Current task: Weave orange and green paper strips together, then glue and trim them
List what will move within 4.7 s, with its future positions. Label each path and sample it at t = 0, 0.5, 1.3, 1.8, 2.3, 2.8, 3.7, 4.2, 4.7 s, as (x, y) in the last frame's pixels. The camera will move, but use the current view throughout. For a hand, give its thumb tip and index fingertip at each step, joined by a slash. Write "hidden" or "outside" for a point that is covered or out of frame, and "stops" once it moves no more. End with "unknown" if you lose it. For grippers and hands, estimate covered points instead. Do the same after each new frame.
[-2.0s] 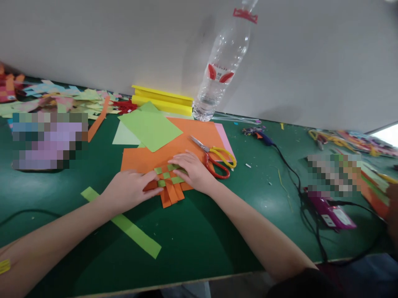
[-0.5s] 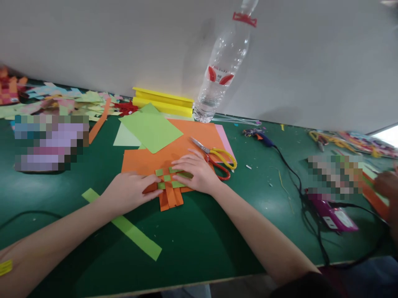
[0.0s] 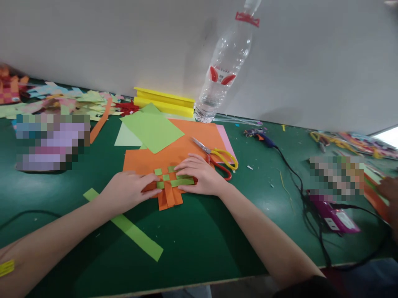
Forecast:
left hand: (160, 190)/(155, 181) (159, 190)/(155, 181) (159, 189)/(154, 181) (163, 193)/(163, 181) (164, 187)/(164, 172) (164, 193)/(164, 175) stops
right hand: (179, 189)/(176, 178) (179, 189)/(176, 179) (180, 184)/(179, 181) (177, 189)/(173, 164) (177, 190)/(172, 165) (176, 193)/(171, 166) (175, 193)/(168, 169) (175, 199)/(166, 170) (172, 203)/(165, 170)

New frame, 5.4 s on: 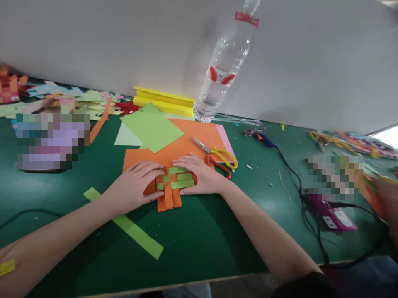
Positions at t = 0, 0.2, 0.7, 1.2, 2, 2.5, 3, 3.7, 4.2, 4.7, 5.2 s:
left hand: (164, 193)/(165, 176) (164, 194)/(165, 175) (165, 196)/(165, 172) (165, 195)/(166, 171) (163, 193)/(167, 176) (162, 189)/(165, 172) (162, 188)/(166, 169) (162, 187)/(166, 173) (162, 190)/(166, 170) stops
right hand: (180, 196)/(171, 166) (182, 195)/(174, 165) (179, 196)/(171, 168) (180, 196)/(172, 166) (181, 190)/(174, 171) (181, 186)/(175, 169) stops

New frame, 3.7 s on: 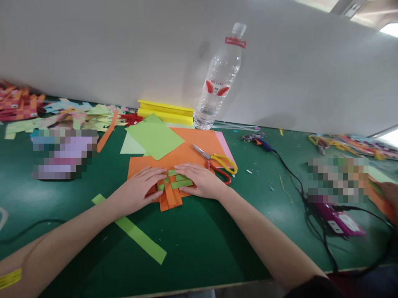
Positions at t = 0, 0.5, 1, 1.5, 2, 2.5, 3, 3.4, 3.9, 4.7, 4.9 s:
woven orange and green paper strips: (170, 186) (171, 187) (169, 185) (169, 185) (170, 185) (174, 199) (175, 202) (174, 200) (171, 195) stops
orange paper sheet: (160, 164) (160, 164) (160, 164) (160, 164) (160, 164) (160, 164) (160, 164) (168, 168) (168, 165) (170, 163) (170, 163)
left hand: (164, 193)/(168, 179) (165, 196)/(168, 176) (163, 192)/(166, 173) (165, 196)/(167, 174) (161, 187)/(164, 171) (165, 207)/(171, 186) (160, 189)/(163, 178) (160, 184)/(161, 171) (158, 177)/(161, 163) (156, 193)/(159, 166) (156, 192)/(160, 167)
right hand: (181, 191)/(174, 174) (181, 190)/(174, 172) (181, 190)/(174, 173) (180, 189)/(174, 172) (190, 170)/(185, 163) (192, 168)/(186, 167) (190, 176)/(193, 180) (188, 174)/(190, 176) (183, 176)/(183, 163) (207, 165)/(209, 157) (214, 168)/(217, 157)

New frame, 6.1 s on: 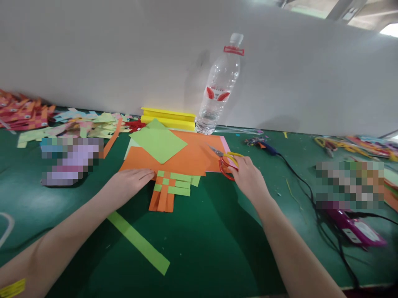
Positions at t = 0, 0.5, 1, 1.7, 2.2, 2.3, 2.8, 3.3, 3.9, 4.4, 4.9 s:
woven orange and green paper strips: (167, 189) (163, 178) (163, 177) (176, 188) (184, 213) (184, 213) (184, 214) (184, 214) (184, 213) (178, 204) (175, 196)
orange paper sheet: (169, 164) (160, 163) stops
light green paper piece: (195, 180) (195, 180) (195, 180) (195, 180) (195, 180) (187, 177) (186, 175) (185, 172) (190, 172) stops
left hand: (138, 179)/(154, 176) (135, 175)/(148, 167) (156, 179)/(157, 165) (161, 191)/(167, 183) (165, 208)/(177, 200) (165, 205)/(177, 195) (165, 194)/(170, 182) (165, 194)/(169, 180) (169, 229)/(186, 208) (165, 222)/(181, 205) (167, 216)/(181, 192)
right hand: (232, 167)/(231, 158) (230, 167)/(229, 161) (204, 189)/(197, 179) (210, 179)/(198, 172) (207, 183)/(196, 176) (205, 185)/(194, 177) (199, 188)/(192, 178) (197, 192)/(190, 177) (194, 224)/(185, 192) (201, 188)/(196, 176) (210, 179)/(204, 170)

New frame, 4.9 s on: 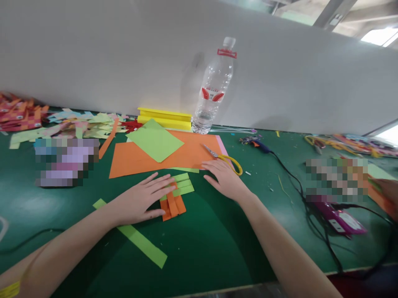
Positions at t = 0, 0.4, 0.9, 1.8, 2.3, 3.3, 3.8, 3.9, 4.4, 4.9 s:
blue hot glue gun: (256, 143) (256, 143) (256, 143) (256, 143) (256, 143) (256, 143) (256, 141) (255, 141) (243, 131) (215, 136)
left hand: (165, 213)/(178, 189) (166, 216)/(179, 194) (165, 209)/(177, 188) (163, 191)/(169, 179) (163, 190)/(168, 176) (160, 192)/(165, 171) (160, 190)/(166, 171) (161, 189)/(166, 170) (161, 189)/(166, 171) (158, 188)/(163, 171)
right hand: (206, 176)/(200, 168) (200, 186)/(193, 173) (200, 181)/(195, 169) (152, 275)/(141, 247) (150, 289)/(140, 240) (224, 156)/(225, 149) (261, 149)/(264, 143) (261, 148)/(264, 145) (248, 142)/(252, 136) (222, 150)/(221, 144)

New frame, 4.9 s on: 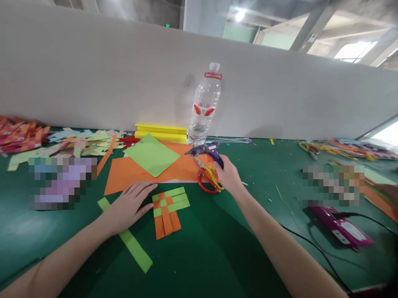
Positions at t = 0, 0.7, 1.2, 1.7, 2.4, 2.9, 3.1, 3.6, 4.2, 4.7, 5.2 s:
blue hot glue gun: (208, 149) (215, 159) (218, 161) (206, 167) (182, 185) (180, 185) stops
left hand: (153, 204)/(158, 186) (170, 232)/(169, 211) (169, 226)/(166, 220) (157, 201)/(156, 208) (154, 198)/(153, 203) stops
right hand: (215, 162)/(214, 156) (220, 175)/(224, 164) (215, 174)/(228, 163) (208, 181)/(218, 167) (195, 196)/(197, 181) (195, 196)/(194, 182) (195, 195)/(194, 182) (197, 195)/(196, 182) (197, 195)/(195, 182) stops

